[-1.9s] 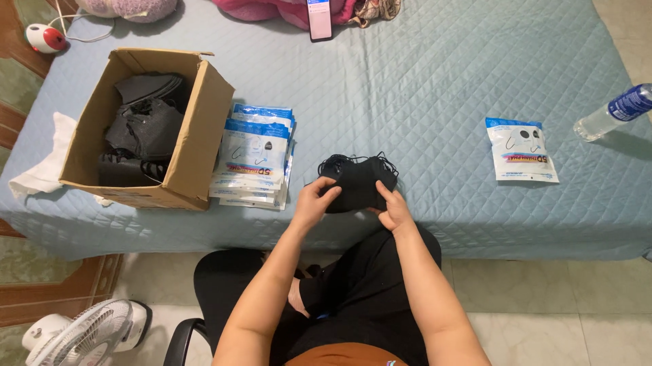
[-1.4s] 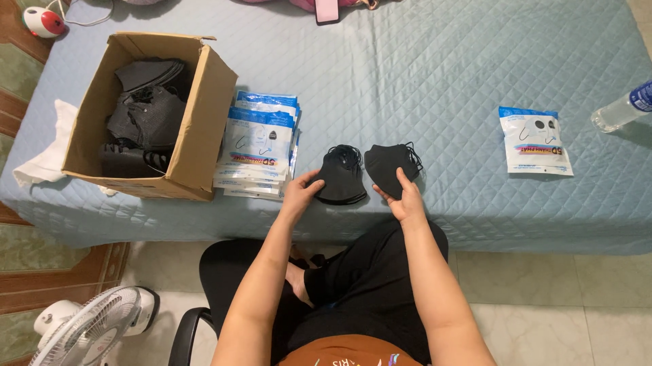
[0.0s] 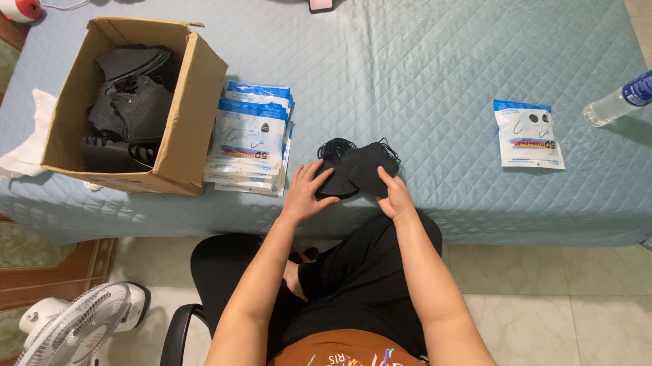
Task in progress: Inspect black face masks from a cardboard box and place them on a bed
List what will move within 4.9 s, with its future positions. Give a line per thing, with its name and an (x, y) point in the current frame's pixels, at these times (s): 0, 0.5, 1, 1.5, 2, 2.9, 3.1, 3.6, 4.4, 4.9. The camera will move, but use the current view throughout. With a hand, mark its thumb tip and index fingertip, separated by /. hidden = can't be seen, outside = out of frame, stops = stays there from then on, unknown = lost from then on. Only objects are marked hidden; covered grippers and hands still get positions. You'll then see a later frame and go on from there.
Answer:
stack of black face masks: (372, 169) (371, 169) (369, 170) (379, 166) (387, 163) (385, 164) (384, 164) (385, 164) (384, 164) (372, 168)
black face mask: hidden hidden (360, 174) (357, 175) (337, 173) (331, 175) stops
left hand: (339, 201)/(333, 168) (348, 183)/(337, 154) (346, 182)/(338, 171) (334, 179)/(334, 168) (314, 175)/(313, 165) (312, 178)/(312, 166) (312, 178)/(311, 166) (312, 178)/(311, 166) (310, 176)/(310, 165) (332, 177)/(329, 158)
right hand: (381, 167)/(377, 162) (384, 165)/(374, 166) (375, 170)/(368, 166) (386, 161)/(379, 164) (399, 156)/(390, 163) (398, 156)/(388, 164) (398, 157)/(389, 164) (398, 157)/(389, 164) (399, 155)/(388, 163) (383, 164)/(373, 167)

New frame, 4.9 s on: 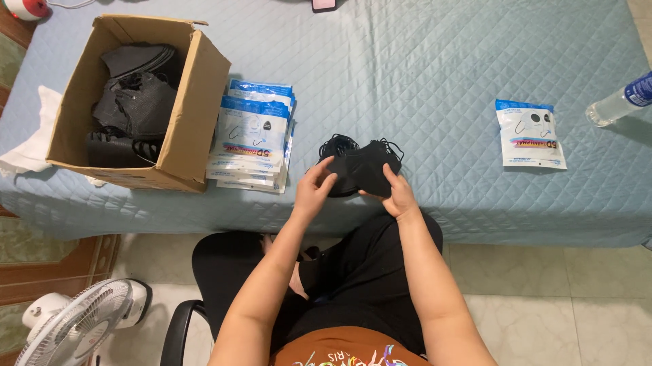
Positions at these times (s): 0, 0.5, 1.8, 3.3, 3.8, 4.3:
stack of black face masks: (374, 169) (375, 170) (389, 164) (386, 164) (370, 172) (370, 175)
black face mask: hidden (366, 172) (335, 173) stops
left hand: (335, 177)/(332, 158) (350, 182)/(344, 167) (314, 179)/(311, 168) (314, 176)/(310, 165) (323, 179)/(322, 163) (345, 187)/(337, 163)
right hand: (386, 164)/(375, 168) (381, 168)/(373, 169) (403, 156)/(393, 160) (402, 157)/(390, 160) (388, 166)/(372, 167) (379, 169)/(370, 179)

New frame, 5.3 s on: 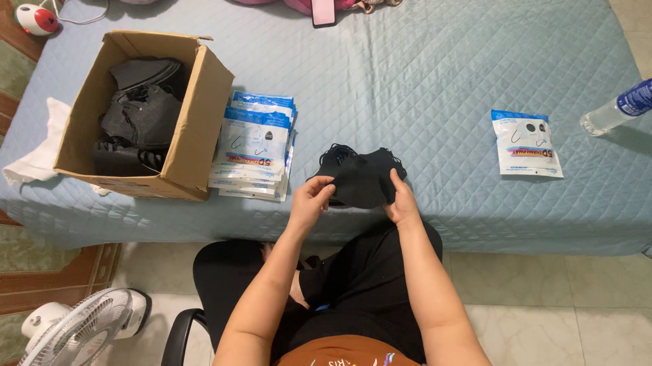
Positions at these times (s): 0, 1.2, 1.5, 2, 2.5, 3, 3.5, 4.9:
stack of black face masks: (381, 173) (392, 171) (391, 171) (389, 176) (388, 178) (382, 178) (360, 190) (356, 189)
black face mask: (358, 184) (332, 185) stops
left hand: (332, 188)/(333, 180) (288, 252)/(285, 249) (281, 249)/(276, 249) (275, 248)/(271, 252) (273, 251)/(269, 254) (286, 258)/(278, 260) (317, 229)/(316, 224) (332, 202)/(326, 196)
right hand: (392, 168)/(382, 172) (407, 169)/(392, 167) (406, 169)/(390, 168) (404, 167)/(392, 172) (402, 170)/(390, 174) (405, 173)/(385, 167) (378, 181)/(361, 185) (365, 185)/(357, 192)

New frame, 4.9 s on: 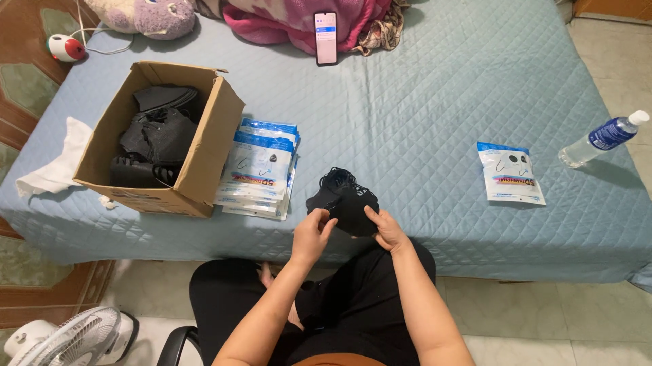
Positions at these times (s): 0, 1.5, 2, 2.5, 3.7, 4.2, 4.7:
stack of black face masks: (357, 210) (385, 185) (382, 186) (380, 187) (364, 191) (359, 197) (377, 188)
black face mask: (351, 211) (339, 192) (327, 191) (327, 191) (327, 191) (327, 191) hidden
left hand: (334, 221)/(329, 216) (316, 201)/(316, 192) (314, 202)/(313, 192) (312, 203)/(311, 193) (312, 199)/(314, 191) (333, 205)/(329, 192) (322, 197)/(323, 192)
right hand: (366, 207)/(357, 213) (397, 188)/(394, 186) (397, 188)/(393, 186) (396, 189)/(391, 189) (382, 192)/(373, 192) (374, 195)/(367, 195) (387, 187)/(380, 186)

